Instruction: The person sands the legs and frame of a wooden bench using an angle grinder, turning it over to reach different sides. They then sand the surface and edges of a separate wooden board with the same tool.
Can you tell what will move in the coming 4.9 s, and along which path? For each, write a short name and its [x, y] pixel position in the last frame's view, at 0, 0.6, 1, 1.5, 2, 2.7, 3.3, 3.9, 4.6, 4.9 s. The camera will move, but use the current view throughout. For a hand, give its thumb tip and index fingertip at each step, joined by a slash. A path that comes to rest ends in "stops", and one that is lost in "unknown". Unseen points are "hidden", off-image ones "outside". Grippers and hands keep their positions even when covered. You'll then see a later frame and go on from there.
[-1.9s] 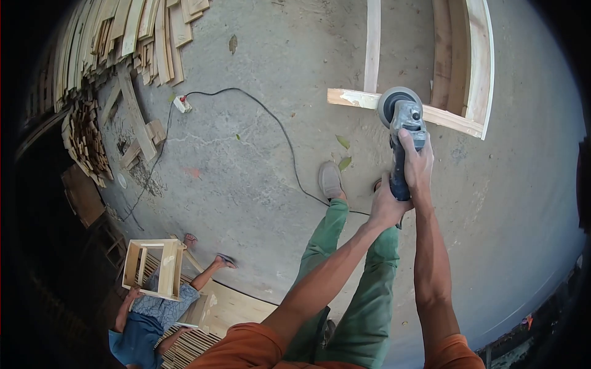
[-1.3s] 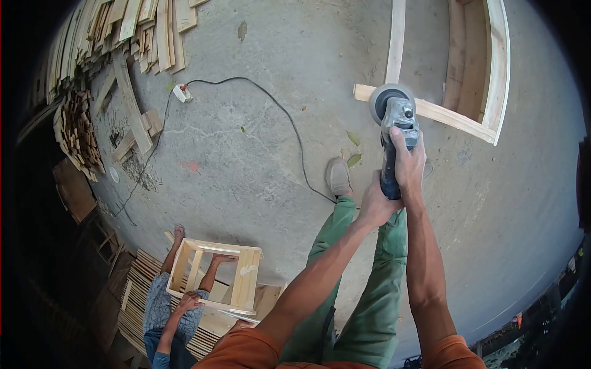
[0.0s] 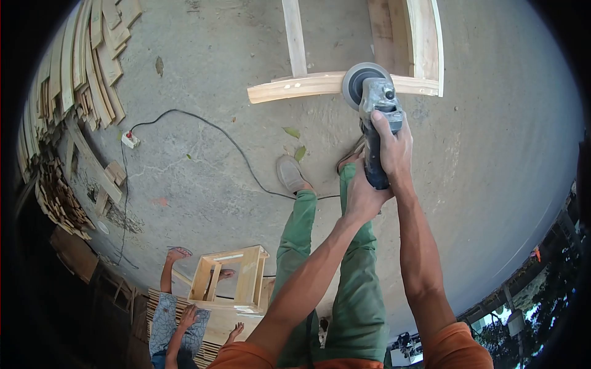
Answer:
blue and grey angle grinder: [375, 118] [440, 113] [438, 124] [438, 120] [434, 123] [438, 121] [418, 114] [406, 115] [379, 114] [343, 112]
left hand: [402, 187]/[373, 161] [450, 179]/[425, 156] [449, 187]/[424, 165] [451, 183]/[427, 161] [444, 185]/[421, 162] [447, 186]/[424, 161] [434, 180]/[407, 158] [426, 181]/[400, 160] [402, 185]/[371, 157] [378, 179]/[349, 157]
right hand: [375, 112]/[385, 114] [452, 105]/[444, 110] [447, 117]/[443, 119] [448, 114]/[443, 115] [439, 118]/[437, 119] [447, 115]/[441, 116] [425, 110]/[423, 112] [409, 109]/[410, 111] [377, 109]/[384, 110] [330, 109]/[353, 106]

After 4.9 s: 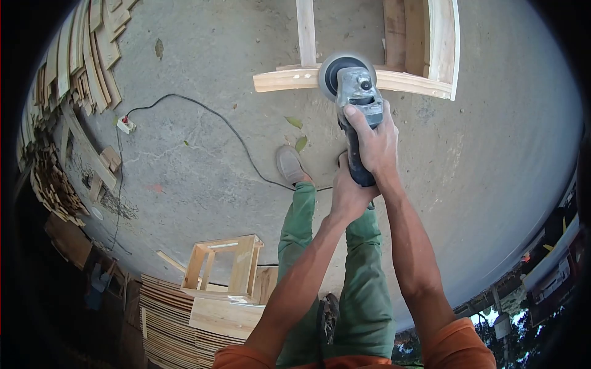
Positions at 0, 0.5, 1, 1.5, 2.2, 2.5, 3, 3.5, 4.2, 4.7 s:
blue and grey angle grinder: [356, 109] [423, 118] [344, 105] [396, 112] [310, 113] [315, 117] [288, 115] [285, 119] [277, 114] [320, 112]
left hand: [386, 181]/[356, 155] [435, 189]/[412, 164] [382, 178]/[350, 152] [403, 190]/[385, 161] [344, 185]/[317, 158] [342, 189]/[318, 161] [327, 186]/[301, 161] [322, 190]/[299, 164] [320, 183]/[293, 157] [354, 188]/[327, 161]
right hand: [346, 106]/[366, 103] [428, 115]/[428, 114] [331, 104]/[351, 103] [406, 103]/[398, 108] [293, 112]/[318, 106] [299, 112]/[321, 105] [266, 116]/[295, 109] [263, 119]/[294, 111] [251, 116]/[287, 111] [305, 108]/[328, 109]

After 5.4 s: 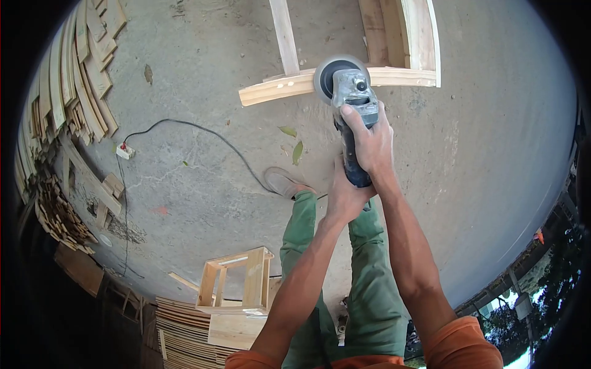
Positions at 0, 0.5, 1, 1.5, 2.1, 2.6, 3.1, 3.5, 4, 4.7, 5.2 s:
blue and grey angle grinder: [352, 111] [432, 108] [443, 147] [361, 130] [395, 136] [403, 148] [376, 127] [353, 106] [344, 101] [335, 105] [339, 101]
left hand: [384, 182]/[353, 155] [446, 173]/[421, 151] [444, 212]/[427, 186] [379, 180]/[356, 164] [387, 180]/[377, 161] [386, 188]/[379, 169] [378, 175]/[363, 156] [367, 148]/[353, 132] [358, 131]/[345, 117] [345, 138]/[334, 122] [349, 138]/[339, 121]
right hand: [343, 107]/[359, 108] [441, 101]/[435, 106] [457, 147]/[445, 141] [365, 124]/[363, 121] [409, 134]/[395, 132] [424, 150]/[399, 143] [384, 127]/[374, 125] [353, 101]/[351, 100] [337, 85]/[340, 86] [331, 91]/[334, 89] [334, 90]/[339, 88]

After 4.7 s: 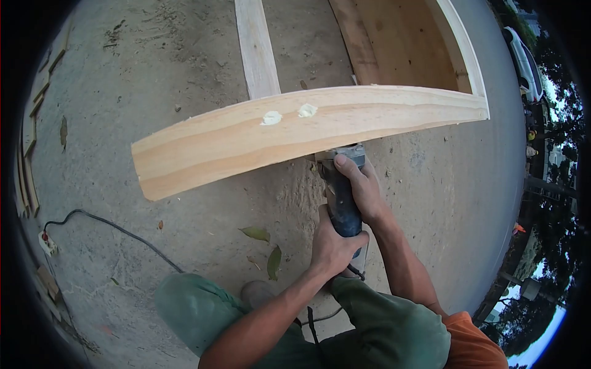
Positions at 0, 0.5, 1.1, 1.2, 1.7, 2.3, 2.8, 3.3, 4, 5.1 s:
blue and grey angle grinder: [340, 180] [344, 173] [329, 172] [324, 172] [335, 173] [329, 186] [332, 185] [348, 182] [338, 188] [365, 175]
left hand: [363, 232]/[336, 209] [369, 230]/[341, 206] [357, 229]/[329, 205] [355, 228]/[325, 204] [362, 228]/[332, 201] [364, 226]/[332, 199] [372, 225]/[338, 200] [380, 223]/[347, 198] [376, 216]/[355, 200] [391, 218]/[364, 194]
right hand: [338, 153]/[332, 153] [346, 151]/[341, 150] [325, 149]/[324, 149] [318, 151]/[323, 150] [330, 150]/[332, 150] [319, 154]/[326, 147] [318, 164]/[328, 152] [342, 154]/[342, 151] [322, 162]/[328, 147] [368, 149]/[362, 144]

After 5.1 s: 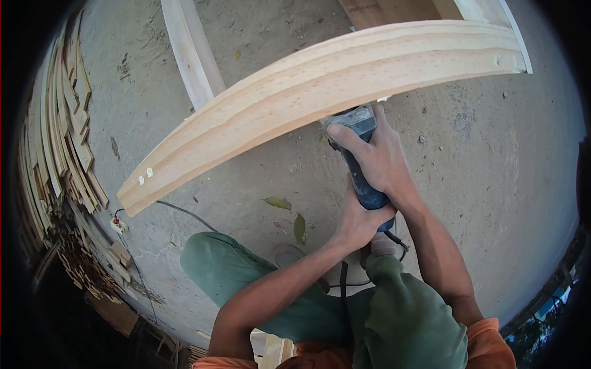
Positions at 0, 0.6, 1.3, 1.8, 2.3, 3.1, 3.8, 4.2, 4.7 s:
blue and grey angle grinder: [356, 152] [367, 149] [370, 157] [373, 150] [355, 159] [329, 160] [316, 204] [267, 224] [224, 195]
left hand: [394, 204]/[371, 170] [399, 200]/[375, 163] [400, 208]/[378, 171] [402, 204]/[378, 165] [388, 208]/[364, 176] [366, 208]/[344, 176] [319, 272]/[317, 235] [311, 278]/[307, 246] [264, 244]/[258, 211]
right hand: [329, 129]/[355, 113] [350, 115]/[369, 106] [353, 125]/[374, 117] [357, 119]/[374, 115] [328, 130]/[353, 122] [294, 135]/[326, 119] [298, 221]/[317, 183] [242, 242]/[264, 206] [200, 206]/[227, 179]

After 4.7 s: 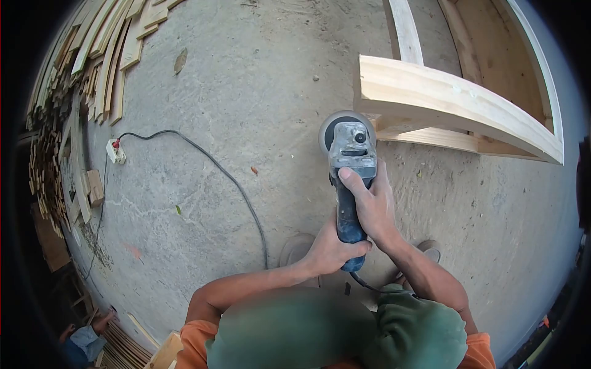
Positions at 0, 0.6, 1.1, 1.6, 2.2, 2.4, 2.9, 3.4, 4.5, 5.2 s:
blue and grey angle grinder: [351, 175] [338, 163] [342, 174] [343, 174] [303, 187] [337, 173] [347, 166] [285, 194] outside hidden
left hand: [370, 246]/[360, 211] [355, 233]/[352, 203] [354, 240]/[352, 206] [355, 239]/[351, 207] [329, 257]/[324, 227] [353, 247]/[347, 210] [360, 234]/[355, 202] [316, 257]/[317, 234] outside unknown
right hand: [344, 169]/[360, 162] [331, 144]/[352, 151] [339, 153]/[352, 158] [338, 155]/[354, 158] [288, 190]/[321, 169] [325, 166]/[350, 157] [345, 144]/[359, 150] [291, 212]/[314, 181] outside unknown

